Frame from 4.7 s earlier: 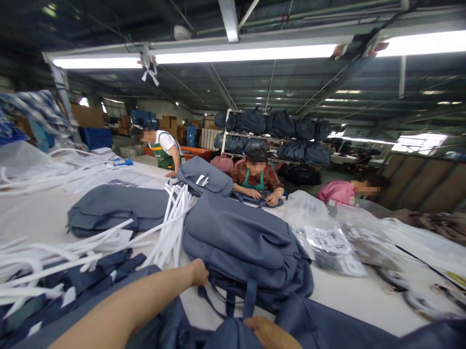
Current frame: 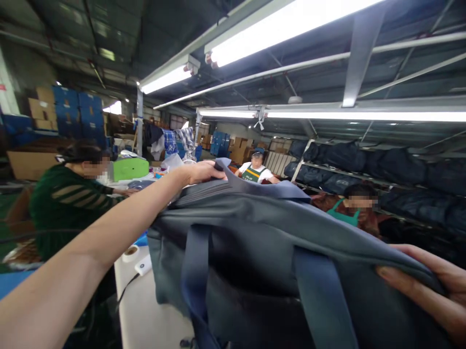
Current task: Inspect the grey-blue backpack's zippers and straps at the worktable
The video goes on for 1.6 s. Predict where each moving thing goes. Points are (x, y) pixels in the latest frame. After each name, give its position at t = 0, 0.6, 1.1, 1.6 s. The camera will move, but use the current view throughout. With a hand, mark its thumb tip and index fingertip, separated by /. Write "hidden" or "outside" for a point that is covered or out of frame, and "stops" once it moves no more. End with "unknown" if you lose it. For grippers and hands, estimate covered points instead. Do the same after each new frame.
grey-blue backpack: (280, 271) (227, 281) (210, 284) (186, 290)
left hand: (229, 179)/(224, 180) (205, 248)/(213, 238) (194, 258)/(201, 262) (167, 278)/(175, 283)

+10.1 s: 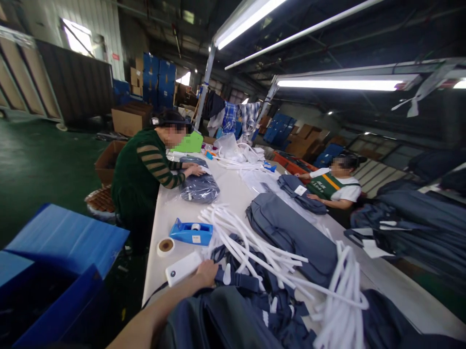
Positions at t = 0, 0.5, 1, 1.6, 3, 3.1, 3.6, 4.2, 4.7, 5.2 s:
grey-blue backpack: (215, 323) (215, 323) (215, 323) (215, 323) (215, 323) outside outside outside outside outside
grey-blue shoulder strap with clips: (227, 274) (230, 250) (236, 294) (244, 313) (155, 295) (157, 298) outside outside (125, 322) outside
left hand: (219, 283)/(219, 270) (234, 256)/(239, 242) (239, 305)/(239, 254) (212, 342)/(244, 287) (150, 312)/(153, 320) (151, 314)/(153, 321) (153, 313)/(152, 311) (161, 308)/(158, 316) (175, 308)/(169, 311) (173, 320)/(163, 330)

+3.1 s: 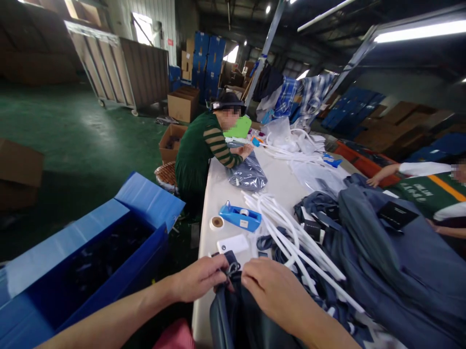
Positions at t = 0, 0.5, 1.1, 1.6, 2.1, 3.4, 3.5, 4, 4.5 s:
grey-blue backpack: (242, 318) (228, 322) (220, 329) (223, 324) (222, 330) (225, 336) (227, 337) (237, 329) (253, 346)
grey-blue shoulder strap with clips: (229, 266) (192, 289) (193, 293) (197, 273) (197, 299) (200, 262) (204, 257) (241, 249) (309, 304)
left hand: (226, 277)/(227, 283) (225, 276)/(223, 274) (227, 274)/(224, 278) (235, 277)/(229, 277) (237, 287)/(226, 290) (231, 294)/(224, 292) (232, 296)/(225, 293) (247, 305)/(245, 305) (259, 318)/(259, 333)
right hand: (246, 280)/(245, 296) (243, 278)/(236, 283) (230, 308)/(227, 310) (235, 296)/(233, 300) (234, 287)/(229, 289) (238, 299)/(243, 302) (240, 296)/(246, 301) (269, 266)/(252, 278) (275, 261)/(267, 262)

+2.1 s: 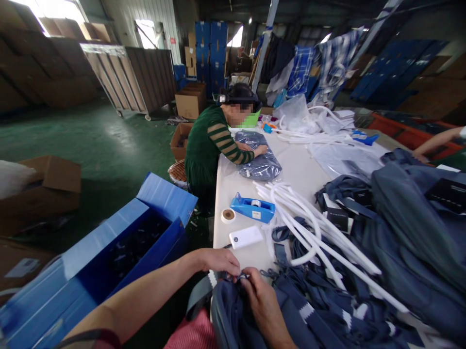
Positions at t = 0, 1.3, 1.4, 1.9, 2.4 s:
grey-blue backpack: (234, 318) (239, 324) (241, 325) (253, 323) outside
grey-blue shoulder strap with clips: (205, 288) (209, 253) (212, 248) (248, 240) (324, 299)
left hand: (244, 278)/(234, 281) (240, 284)/(234, 282) (241, 287)/(234, 283) (255, 296)/(253, 296) (262, 310)/(262, 326)
right hand: (242, 278)/(238, 279) (247, 289)/(253, 293) (249, 287)/(256, 292) (278, 258)/(261, 269) (285, 252)/(276, 253)

